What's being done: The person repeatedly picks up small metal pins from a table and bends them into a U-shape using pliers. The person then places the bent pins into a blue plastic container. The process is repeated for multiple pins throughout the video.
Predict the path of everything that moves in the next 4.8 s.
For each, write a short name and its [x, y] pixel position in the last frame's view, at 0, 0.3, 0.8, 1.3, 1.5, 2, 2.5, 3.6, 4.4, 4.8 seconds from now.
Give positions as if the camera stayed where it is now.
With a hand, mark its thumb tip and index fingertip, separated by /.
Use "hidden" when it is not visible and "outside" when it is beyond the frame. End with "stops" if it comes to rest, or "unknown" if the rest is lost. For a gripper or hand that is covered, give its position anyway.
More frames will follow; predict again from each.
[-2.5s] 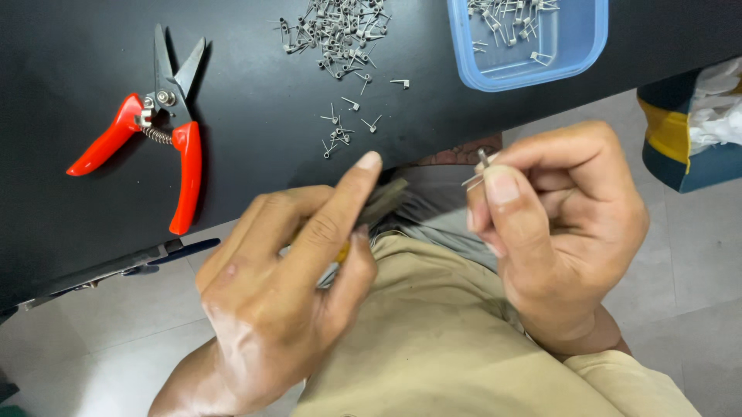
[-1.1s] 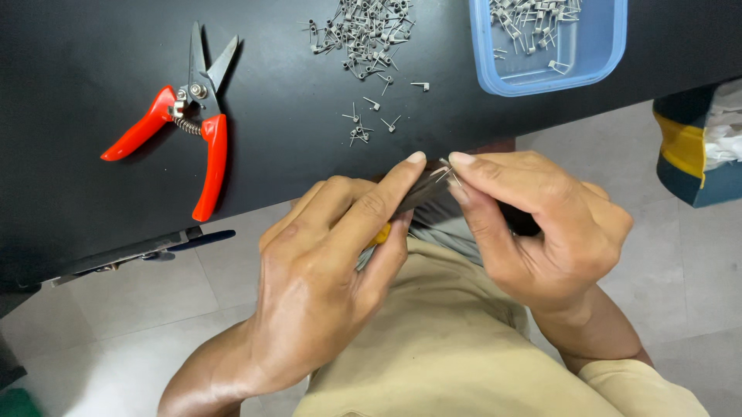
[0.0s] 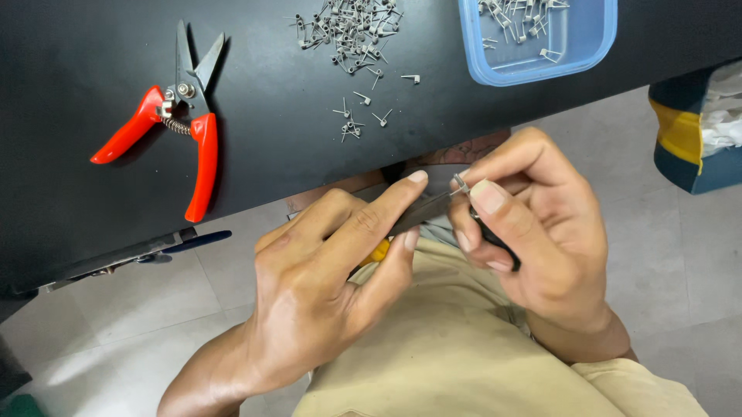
yellow-handled flat pliers: [378, 243] [377, 251] [395, 252] [381, 242] [383, 244] [312, 166] [311, 153] [374, 220] [383, 244] [384, 238]
black-handled metal rod tool: [480, 218] [479, 208] [490, 224] [482, 184] [508, 216] [558, 119] [457, 155] [495, 188] [481, 199] [479, 193]
small coiled metal pin: [461, 186] [468, 177] [477, 197] [475, 180] [476, 182] hidden hidden hidden hidden hidden
small coiled metal pin: hidden hidden hidden hidden hidden hidden hidden [451, 158] [470, 181] [470, 178]
left hand: [411, 226]/[412, 182] [388, 226]/[410, 184] [414, 230]/[436, 188] [390, 212]/[422, 176] [387, 211]/[419, 174] [329, 142]/[339, 114] [331, 128]/[327, 128] [393, 208]/[411, 154] [401, 220]/[420, 178] [411, 212]/[419, 169]
right hand: [484, 191]/[476, 185] [497, 194]/[483, 179] [499, 194]/[491, 201] [487, 177]/[500, 179] [485, 184]/[503, 179] [573, 95]/[558, 80] [451, 140]/[430, 116] [457, 157]/[469, 148] [490, 186]/[489, 173] [490, 188]/[480, 174]

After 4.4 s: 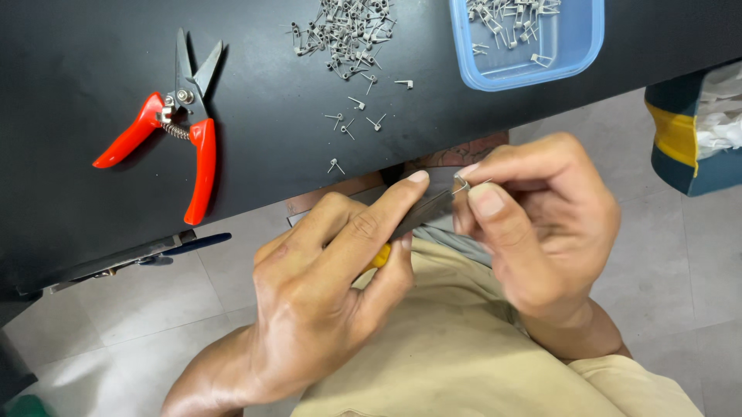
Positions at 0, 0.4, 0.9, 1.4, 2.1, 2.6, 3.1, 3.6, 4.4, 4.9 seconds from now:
yellow-handled flat pliers: [377, 248] [378, 242] [385, 235] [380, 234] [326, 228] [309, 193] [325, 208] [365, 226] [381, 244] [374, 229]
black-handled metal rod tool: [473, 203] [472, 197] [481, 209] [497, 215] [517, 167] [440, 191] [432, 207] [488, 191] [508, 209] [470, 208]
small coiled metal pin: [463, 185] [463, 182] [475, 184] [484, 193] [509, 156] hidden hidden hidden hidden hidden
small coiled metal pin: [334, 163] [334, 163] [334, 163] [334, 163] hidden hidden hidden [443, 164] [464, 177] [450, 167]
left hand: [396, 224]/[413, 183] [404, 216]/[412, 174] [395, 205]/[432, 171] [386, 209]/[426, 181] [343, 193]/[350, 152] [340, 166]/[331, 169] [374, 193]/[371, 190] [387, 212]/[396, 157] [394, 221]/[415, 174] [399, 212]/[403, 161]
right hand: [482, 190]/[482, 177] [482, 192]/[473, 178] [497, 194]/[493, 184] [500, 178]/[482, 200] [534, 146]/[535, 160] [407, 179]/[396, 163] [393, 206]/[401, 178] [455, 166]/[455, 155] [477, 184]/[490, 170] [471, 176]/[467, 168]

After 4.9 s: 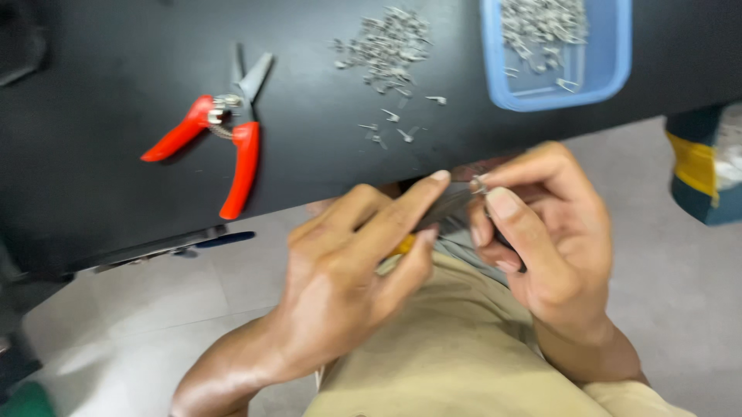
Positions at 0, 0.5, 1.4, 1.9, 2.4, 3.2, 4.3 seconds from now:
yellow-handled flat pliers: [402, 240] [397, 219] [401, 231] [409, 247] [400, 242] [369, 182] [408, 226]
black-handled metal rod tool: [494, 226] [491, 197] [492, 214] [503, 224] [502, 197] [560, 152] [519, 210]
small coiled metal pin: [479, 186] [466, 179] [483, 188] [494, 199] [496, 193] hidden hidden
small coiled metal pin: [408, 137] [408, 137] [408, 137] [408, 137] [408, 137] hidden [468, 174]
left hand: [426, 225]/[435, 178] [422, 219]/[432, 168] [410, 220]/[440, 181] [421, 223]/[453, 190] [403, 216]/[442, 180] [388, 159]/[396, 138] [422, 209]/[442, 164]
right hand: [497, 196]/[492, 189] [502, 176]/[505, 173] [506, 193]/[501, 190] [511, 198]/[503, 206] [512, 190]/[515, 195] [572, 138]/[575, 89] [485, 179]/[494, 168]

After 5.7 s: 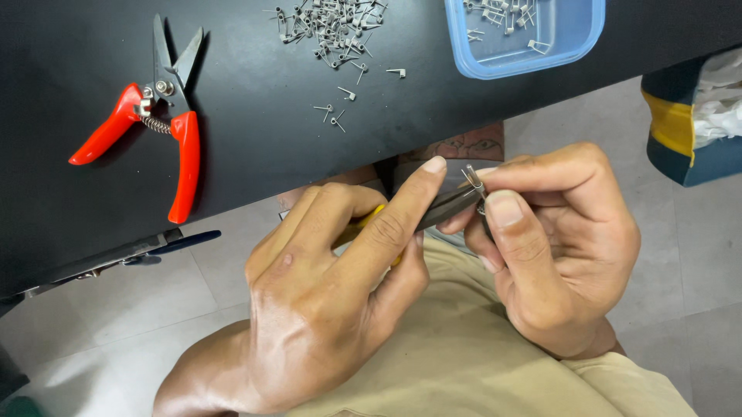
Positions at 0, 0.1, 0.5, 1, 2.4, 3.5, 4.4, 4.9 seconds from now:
yellow-handled flat pliers: [383, 233] [383, 235] [381, 253] [375, 242] [307, 175] [364, 227] [361, 243] [373, 235]
black-handled metal rod tool: [483, 211] [486, 211] [501, 216] [485, 187] [416, 181] [493, 194] [474, 198] [474, 208]
small coiled metal pin: [334, 120] [334, 120] [334, 120] [334, 120] [370, 134] [440, 160] [464, 171] [464, 181]
left hand: [392, 202]/[431, 169] [388, 202]/[435, 171] [401, 232]/[433, 195] [371, 211]/[418, 172] [358, 143]/[354, 136] [378, 208]/[398, 150] [386, 215]/[396, 168] [385, 204]/[423, 168]
right hand: [501, 198]/[496, 186] [505, 196]/[498, 187] [508, 176]/[486, 202] [488, 183]/[503, 180] [417, 156]/[377, 132] [456, 168]/[468, 150] [492, 189]/[474, 167] [487, 192]/[489, 184]

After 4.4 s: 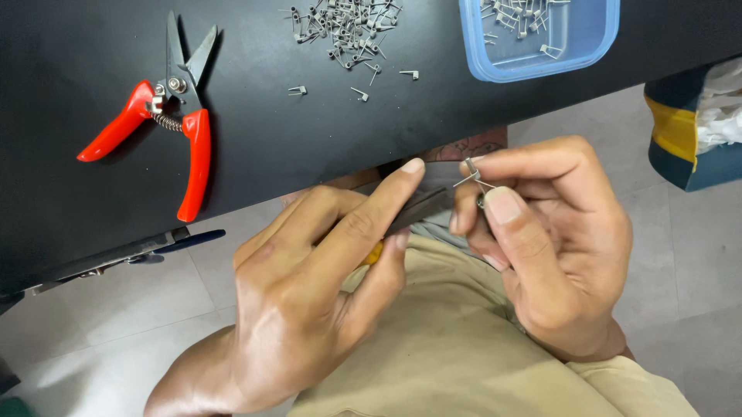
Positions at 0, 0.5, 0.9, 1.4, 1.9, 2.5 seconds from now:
yellow-handled flat pliers: [370, 247] [383, 239] [377, 254] [376, 244] [270, 135] [293, 143]
black-handled metal rod tool: [482, 203] [483, 213] [501, 217] [490, 177] [537, 99] [422, 157]
small coiled metal pin: [474, 176] [476, 186] [490, 193] [481, 172] hidden hidden
small coiled metal pin: [299, 89] [299, 89] [299, 89] [299, 89] [325, 104] [359, 124]
left hand: [395, 218]/[407, 172] [394, 207]/[434, 173] [388, 223]/[428, 193] [377, 211]/[418, 166] [290, 110]/[294, 87] [343, 131]/[350, 139]
right hand: [501, 194]/[483, 171] [497, 197]/[498, 189] [504, 178]/[485, 201] [491, 175]/[506, 173] [547, 88]/[548, 61] [403, 151]/[405, 144]

